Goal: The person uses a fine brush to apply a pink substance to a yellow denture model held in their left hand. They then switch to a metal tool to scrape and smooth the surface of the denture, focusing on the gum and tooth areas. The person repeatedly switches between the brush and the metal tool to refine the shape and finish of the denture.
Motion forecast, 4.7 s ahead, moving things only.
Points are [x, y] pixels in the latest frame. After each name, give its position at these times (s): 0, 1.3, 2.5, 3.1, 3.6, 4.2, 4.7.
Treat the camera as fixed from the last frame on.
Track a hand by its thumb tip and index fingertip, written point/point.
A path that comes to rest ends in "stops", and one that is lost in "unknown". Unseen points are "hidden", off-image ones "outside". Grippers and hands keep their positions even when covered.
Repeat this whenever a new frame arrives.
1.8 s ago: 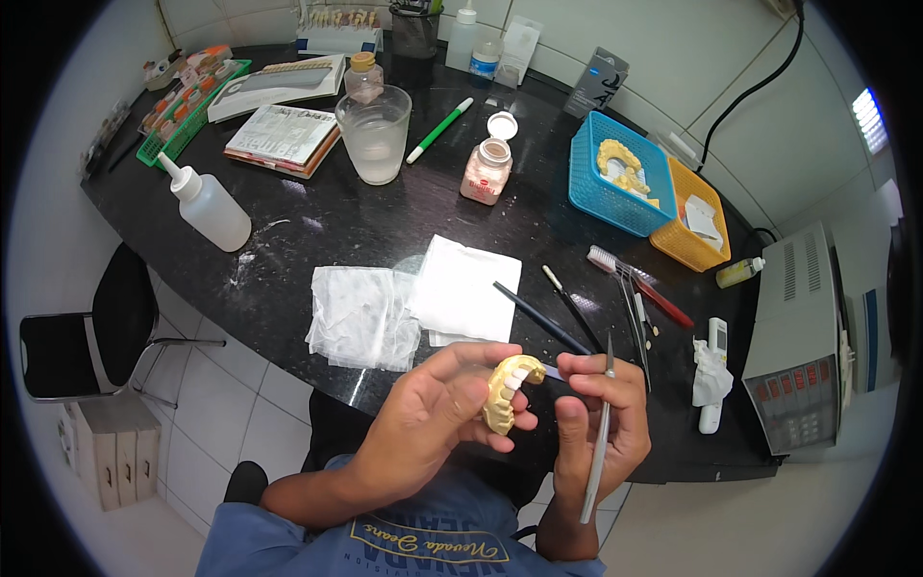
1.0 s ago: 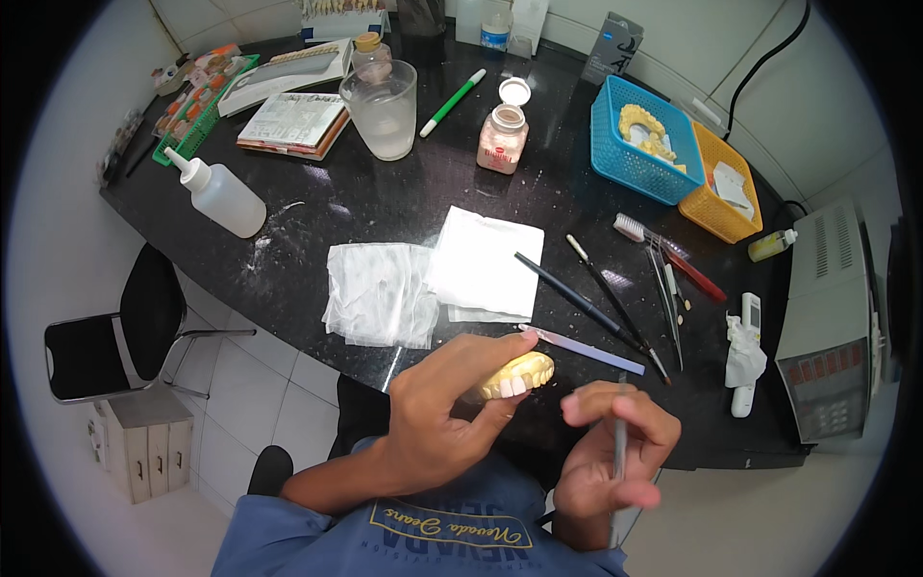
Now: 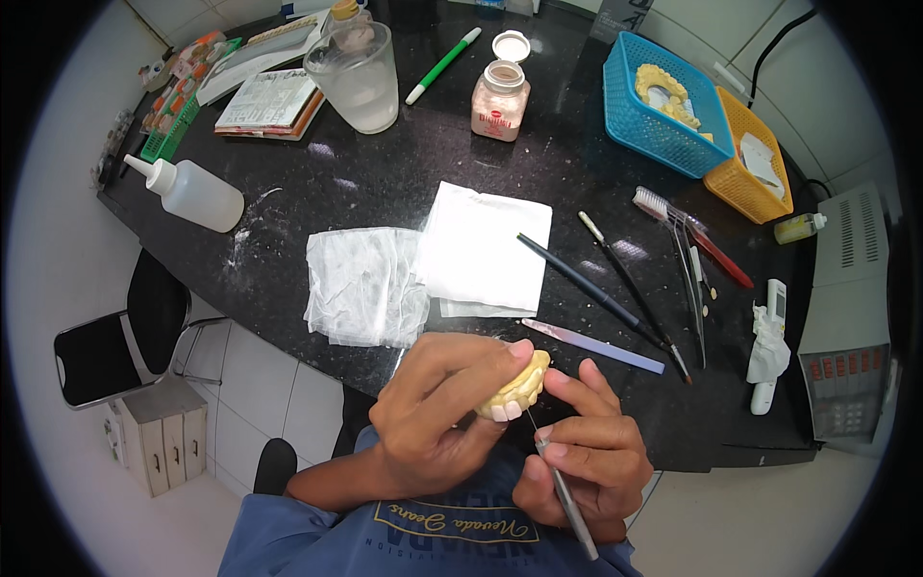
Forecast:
yellow denture model: [518, 387] [516, 385] [469, 313] [439, 275] [381, 289] [297, 270] [322, 277]
silver metal carving tool: [564, 490] [559, 488] [580, 238] [603, 225] stops
dark blue-handled fine brush: [588, 287] [588, 287] [588, 287] [585, 286] outside outside [463, 376]
left hand: [515, 390]/[525, 344] [509, 386]/[526, 342] [472, 338]/[482, 272] [364, 260]/[437, 229] [322, 289]/[387, 248] [267, 299]/[296, 227] [287, 301]/[314, 228]
right hand: [519, 456]/[550, 443] [517, 454]/[537, 444] [622, 292]/[626, 273] [627, 325]/[621, 301] outside outside [462, 360]/[457, 340]

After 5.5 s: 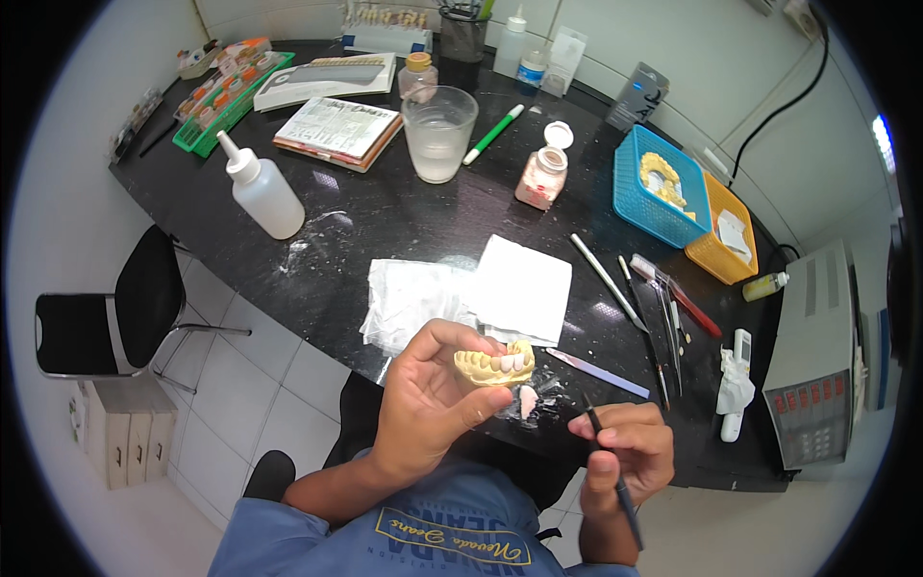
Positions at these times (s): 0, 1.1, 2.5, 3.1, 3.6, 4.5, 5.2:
yellow denture model: [495, 365] [522, 388] stops
dark blue-handled fine brush: [613, 470] [576, 464] [575, 463] stops
left hand: [509, 399]/[483, 339] [520, 419]/[530, 375] [525, 429]/[535, 385] stops
right hand: [590, 453]/[602, 428] [542, 436]/[570, 426] [542, 436]/[568, 426] stops

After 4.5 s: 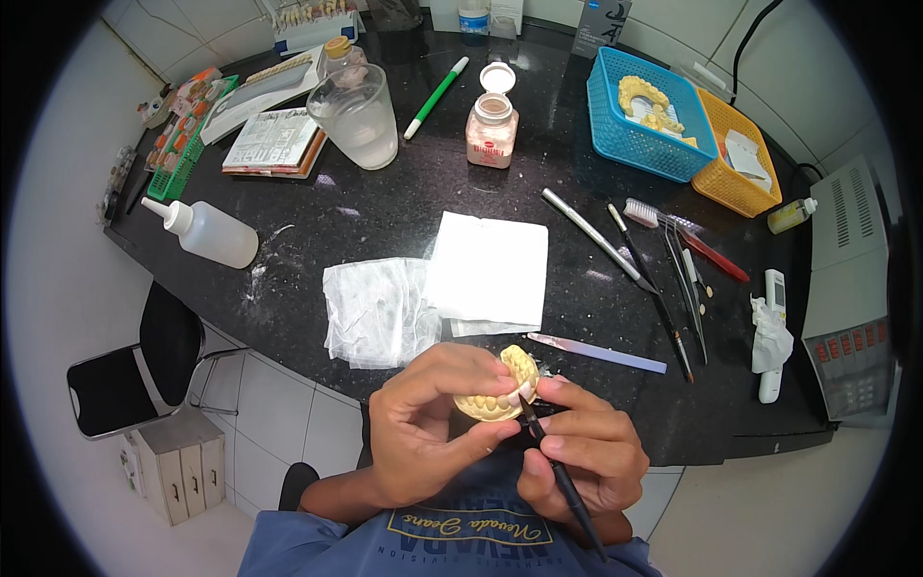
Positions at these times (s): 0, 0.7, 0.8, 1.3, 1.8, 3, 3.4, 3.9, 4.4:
yellow denture model: [500, 392] [499, 394] [498, 394] [499, 393] [499, 394] [496, 396] [492, 395] [488, 392] [409, 382]
dark blue-handled fine brush: [560, 472] [558, 475] [557, 475] [555, 474] [556, 476] [552, 474] [549, 472] [755, 546] [559, 101]
left hand: [513, 432]/[508, 385] [513, 434]/[509, 387] [514, 435]/[507, 386] [515, 435]/[507, 387] [514, 435]/[510, 384] [514, 431]/[507, 382] [513, 430]/[505, 381] [494, 424]/[492, 375] [417, 415]/[407, 362]
right hand: [518, 446]/[547, 434] [516, 446]/[543, 434] [515, 448]/[542, 435] [513, 447]/[539, 435] [514, 449]/[540, 437] [511, 447]/[537, 436] [513, 451]/[542, 437] outside [490, 97]/[512, 68]

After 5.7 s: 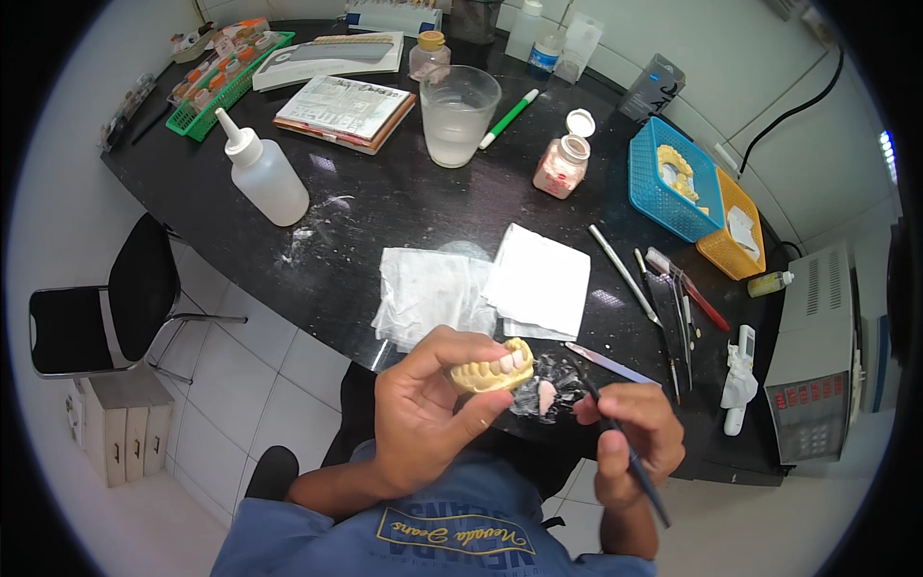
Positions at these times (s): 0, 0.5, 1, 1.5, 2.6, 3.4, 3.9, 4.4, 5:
yellow denture model: [495, 369] [533, 392] [536, 394] stops
dark blue-handled fine brush: [623, 444] [593, 467] stops
left hand: [504, 400]/[497, 351] [539, 424]/[542, 380] [543, 428]/[548, 385] stops
right hand: [592, 427]/[601, 406] [557, 437]/[585, 425] stops

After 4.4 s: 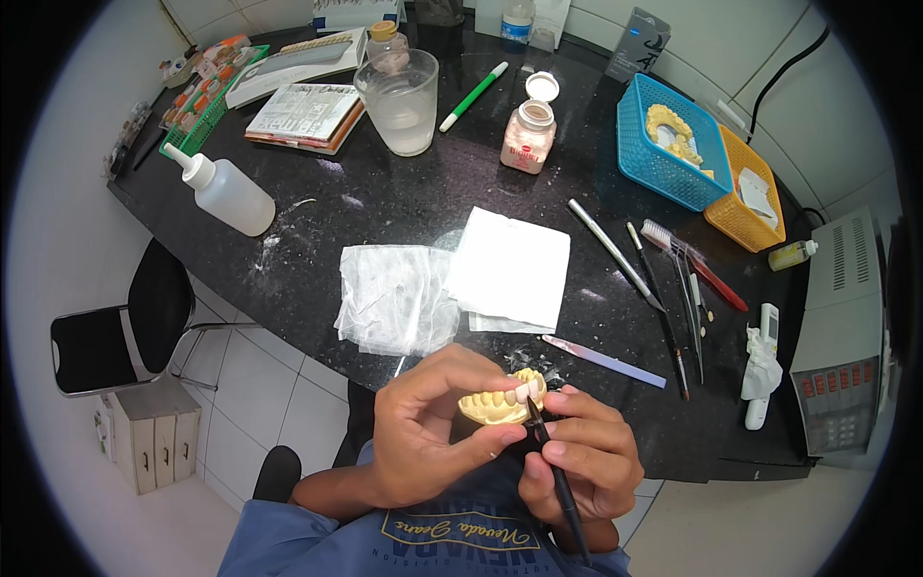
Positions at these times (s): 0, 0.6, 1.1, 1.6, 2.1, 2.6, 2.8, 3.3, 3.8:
left hand: [517, 434]/[514, 384] [517, 436]/[511, 384] [508, 440]/[516, 388] [511, 449]/[520, 394] [510, 450]/[522, 394] [522, 453]/[523, 399] [521, 452]/[523, 399] [520, 451]/[525, 400] [511, 430]/[504, 382]
right hand: [515, 451]/[548, 440] [517, 450]/[548, 438] [525, 473]/[564, 456] [520, 469]/[556, 455] [522, 468]/[563, 454] [527, 464]/[566, 450] stops

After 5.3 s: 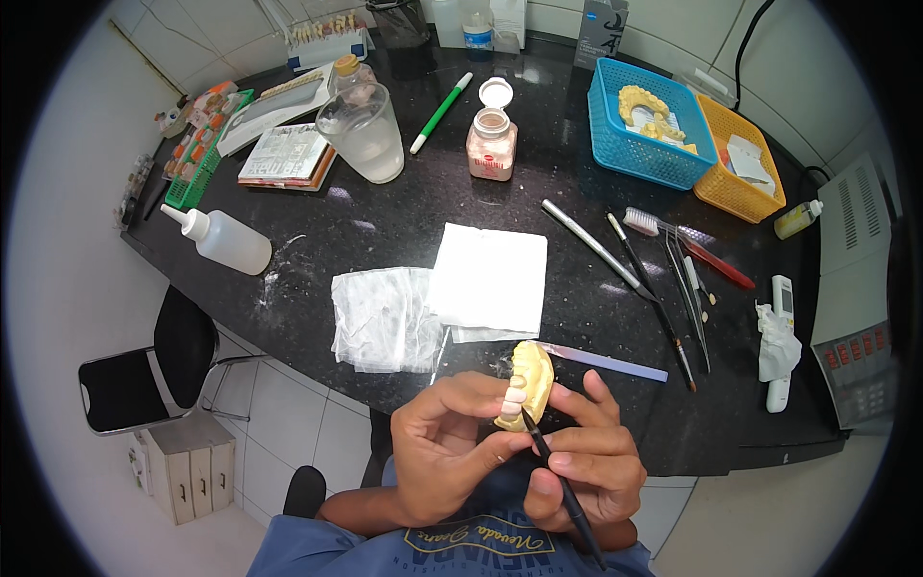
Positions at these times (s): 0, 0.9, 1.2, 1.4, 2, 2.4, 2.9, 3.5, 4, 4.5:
yellow denture model: [526, 387] [522, 400] [517, 403] [517, 402] [514, 402] [512, 401] [507, 406] [507, 403] [430, 399] [410, 413]
dark blue-handled fine brush: [562, 488] [583, 487] [574, 481] [570, 482] [576, 483] [574, 484] [570, 483] [589, 484] [612, 381] [556, 262]
left hand: [523, 444]/[503, 408] [514, 440]/[507, 395] [510, 441]/[509, 392] [511, 441]/[510, 393] [507, 439]/[510, 390] [506, 439]/[509, 389] [505, 440]/[508, 388] [499, 436]/[504, 383] [403, 423]/[426, 368] [385, 434]/[417, 388]
right hand: [524, 469]/[559, 451] [541, 477]/[580, 457] [530, 462]/[569, 444] [529, 461]/[566, 446] [532, 462]/[568, 446] [529, 461]/[566, 446] [525, 460]/[563, 448] [553, 472]/[596, 444] [569, 327]/[556, 290] [530, 248]/[525, 221]

